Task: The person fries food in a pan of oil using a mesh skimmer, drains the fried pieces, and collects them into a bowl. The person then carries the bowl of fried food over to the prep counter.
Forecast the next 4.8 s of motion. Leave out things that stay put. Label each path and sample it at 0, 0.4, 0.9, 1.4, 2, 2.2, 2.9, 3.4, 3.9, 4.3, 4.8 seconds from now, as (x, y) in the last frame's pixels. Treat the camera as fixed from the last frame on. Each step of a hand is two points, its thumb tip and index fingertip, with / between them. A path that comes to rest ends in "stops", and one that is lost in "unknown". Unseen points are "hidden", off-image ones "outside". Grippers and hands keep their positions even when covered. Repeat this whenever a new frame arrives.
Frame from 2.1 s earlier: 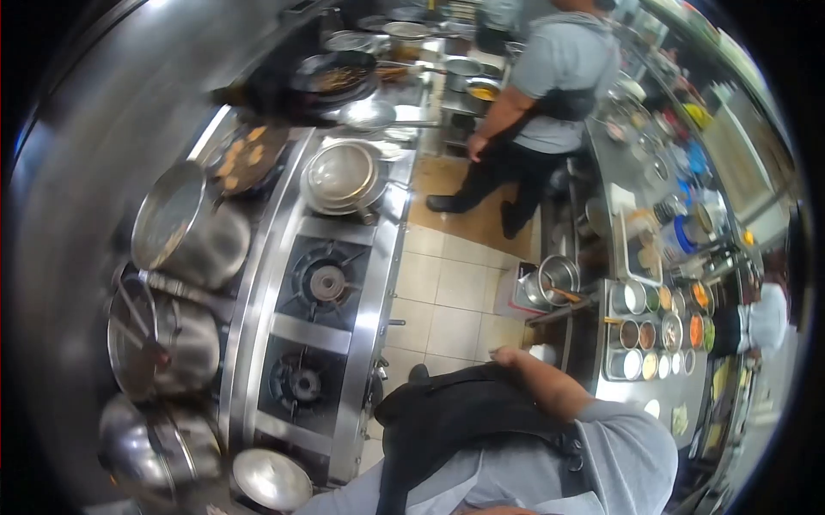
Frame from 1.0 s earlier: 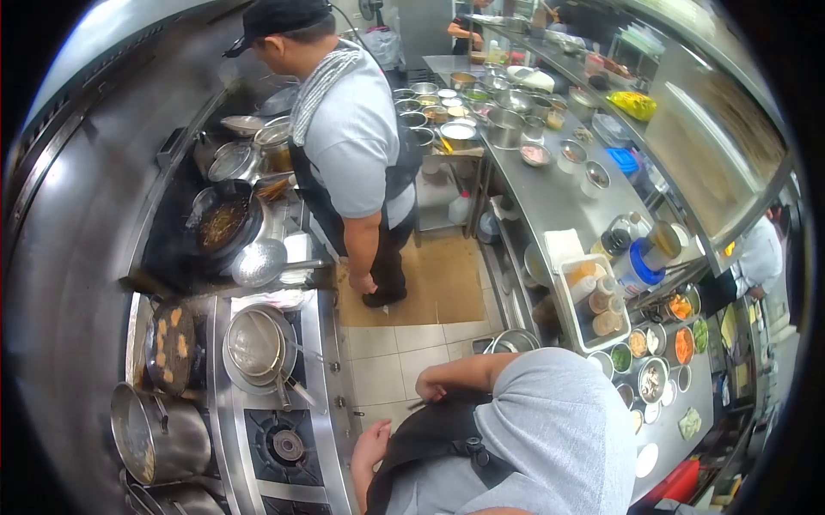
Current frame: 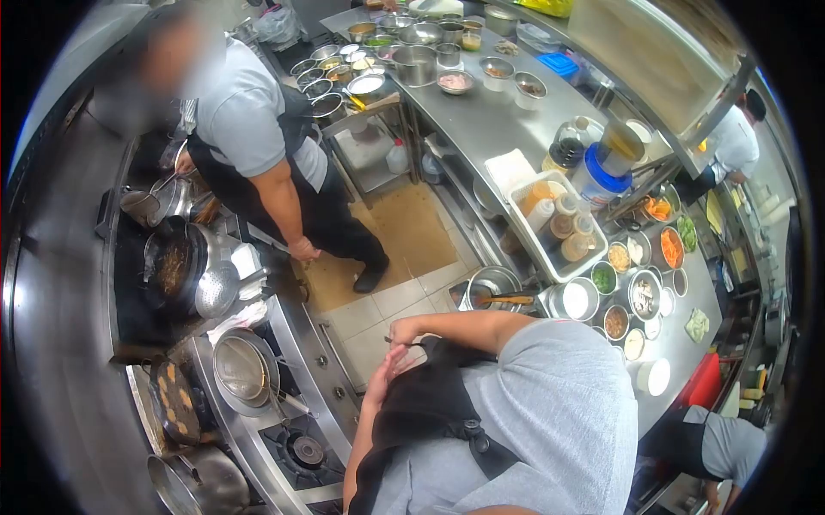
wire mesh skimmer: (240, 367) (240, 367) (240, 367) (240, 367) (233, 373) (240, 376) (132, 372) (159, 366) (158, 384) (154, 393) (150, 370)
left hand: (389, 358)/(408, 352) (384, 355)/(393, 348) (348, 436)/(366, 411) (319, 429)/(327, 416) (300, 411)/(316, 409) (294, 407)/(311, 399) (330, 427)/(325, 419) (333, 428)/(333, 422) (328, 427)/(329, 420) (332, 423)/(332, 416) (332, 425)/(335, 417)
right hand: (391, 352)/(405, 350) (383, 322)/(392, 340) (358, 351)/(357, 347) (272, 372)/(296, 377) (276, 375)/(281, 356) (286, 395)/(301, 394) (181, 368)/(185, 361) (187, 367)/(190, 368) (179, 376)/(187, 374) (178, 381)/(184, 376) (176, 371)/(181, 369)

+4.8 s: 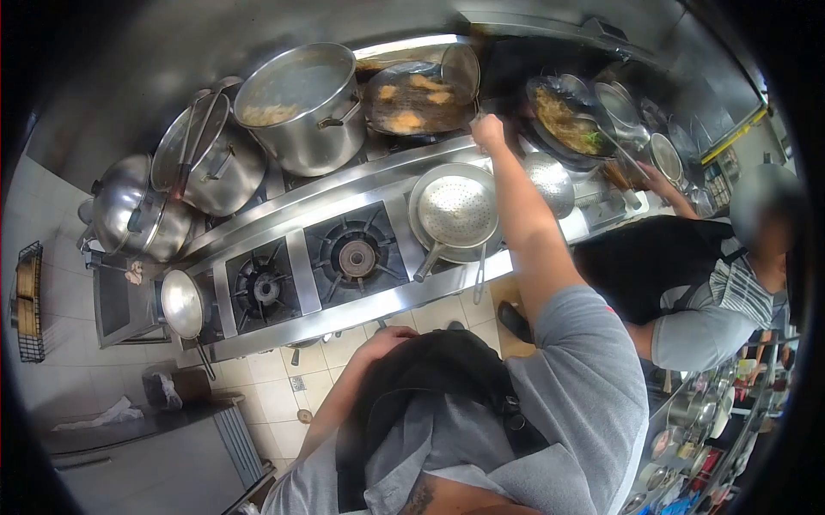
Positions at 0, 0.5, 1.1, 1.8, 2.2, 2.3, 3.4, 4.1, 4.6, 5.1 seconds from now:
wire mesh skimmer: (460, 75) (430, 90) (413, 88) (408, 92) (404, 90) (415, 79) (414, 90) (403, 79) (402, 87) (424, 77)
batch of golden fried food pieces: (414, 100) (400, 102) (402, 116) (405, 111) (403, 110) (407, 110) (400, 110) (402, 115) (410, 115) (410, 115)
left hand: (414, 342)/(418, 340) (416, 342)/(419, 340) (418, 344)/(423, 342) (416, 346)/(421, 345) (416, 345)/(421, 341) (413, 347)/(419, 342) (349, 386)/(353, 389) (352, 375)/(355, 375) (357, 381)/(361, 380) (357, 381)/(358, 378)
right hand: (478, 130)/(479, 137) (461, 134)/(462, 145) (470, 144)/(473, 151) (460, 151)/(462, 154) (451, 145)/(457, 158) (457, 139)/(464, 149) (466, 136)/(467, 146) (476, 125)/(479, 125) (460, 125)/(467, 134) (476, 130)/(479, 138)

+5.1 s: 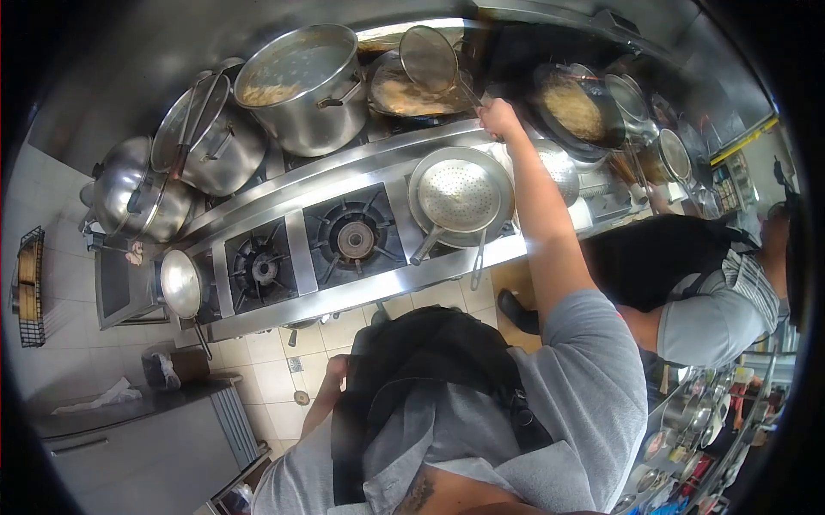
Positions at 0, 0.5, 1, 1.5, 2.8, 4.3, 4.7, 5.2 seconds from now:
wire mesh skimmer: (428, 59) (410, 67) (419, 70) (419, 66) (471, 58) (461, 56) (447, 72) (476, 47)
batch of golden fried food pieces: (411, 97) (426, 97) (427, 92) stops
left hand: (352, 364)/(353, 361) (346, 347)/(351, 355) (351, 352)/(355, 356) (353, 355)/(358, 354) (352, 353)/(355, 360) (351, 355)/(355, 357) (354, 346)/(355, 350) (352, 361)/(354, 357)
right hand: (479, 112)/(481, 120) (476, 124)/(480, 128) (483, 128)/(484, 136) (489, 132)/(491, 140) (506, 121)/(506, 126) (506, 132)/(508, 142) (490, 137)/(495, 142) (502, 108)/(505, 113)

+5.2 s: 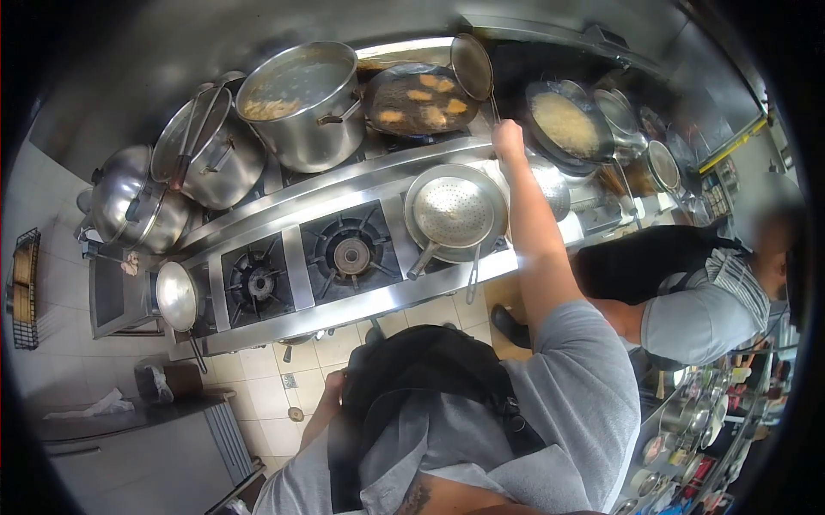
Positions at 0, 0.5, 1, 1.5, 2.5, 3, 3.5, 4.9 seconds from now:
wire mesh skimmer: (472, 67) (453, 80) (438, 84) (425, 88) (431, 82) (449, 95) (420, 103) (414, 99)
batch of golden fried food pieces: (427, 103) (420, 98) (413, 100) (405, 111) (410, 112) (410, 112) (402, 109) (412, 118)
right hand: (496, 127)/(499, 131) (474, 129)/(474, 139) (471, 130)/(472, 142) (479, 142)/(481, 149) (479, 148)/(483, 150) (484, 139)/(487, 152) (470, 143)/(473, 153) (483, 156)/(485, 160)

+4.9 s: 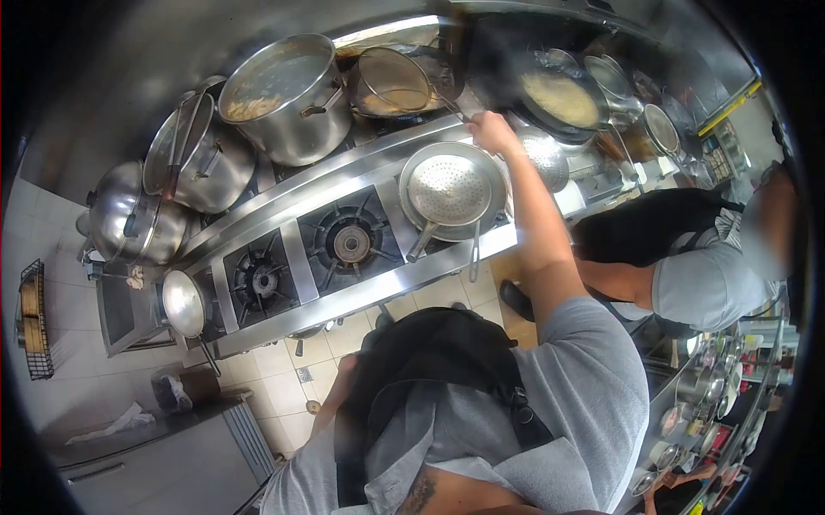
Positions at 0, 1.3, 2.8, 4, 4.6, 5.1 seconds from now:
wire mesh skimmer: (393, 80) (408, 79) (432, 72) (482, 62) (435, 53) (405, 69)
batch of golden fried food pieces: (393, 99) (389, 93) (391, 81) stops
right hand: (470, 130)/(473, 133) (464, 120)/(468, 127) (463, 114)/(463, 121) (497, 128)/(497, 127) (459, 102)/(460, 109) (448, 111)/(447, 120)

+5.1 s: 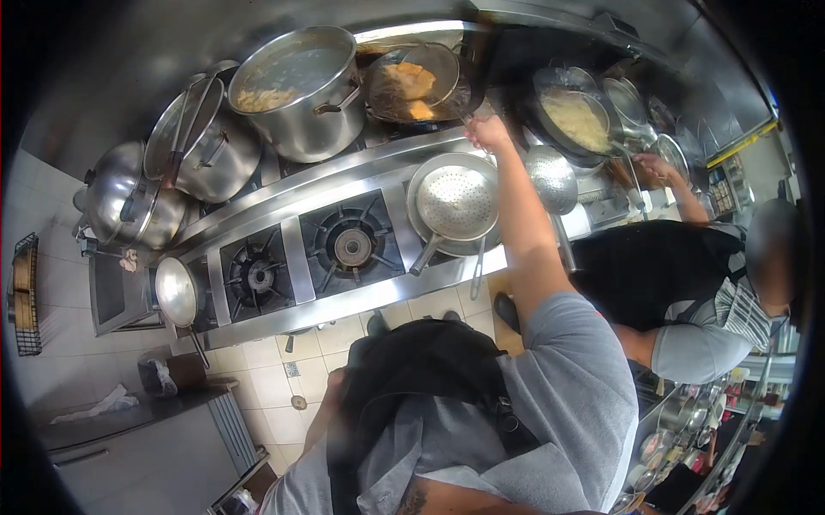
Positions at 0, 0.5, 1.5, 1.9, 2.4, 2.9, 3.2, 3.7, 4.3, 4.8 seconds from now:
wire mesh skimmer: (428, 75) (418, 85) (416, 82) (424, 73) (472, 54) (448, 83) (432, 90) (423, 87) (456, 49) (506, 86)
batch of golden fried food pieces: (411, 85) (418, 102) (425, 110) (420, 98) (420, 98) (420, 98) (411, 94) (403, 93) (415, 98) (415, 98)
right hand: (468, 124)/(466, 133) (476, 138)/(475, 142) (481, 146)/(482, 145) (483, 135)/(483, 136) (506, 106)/(506, 107) (483, 128)/(483, 136) (471, 129)/(473, 138) (475, 132)/(474, 138) (493, 117)/(491, 124) (514, 144)/(515, 142)

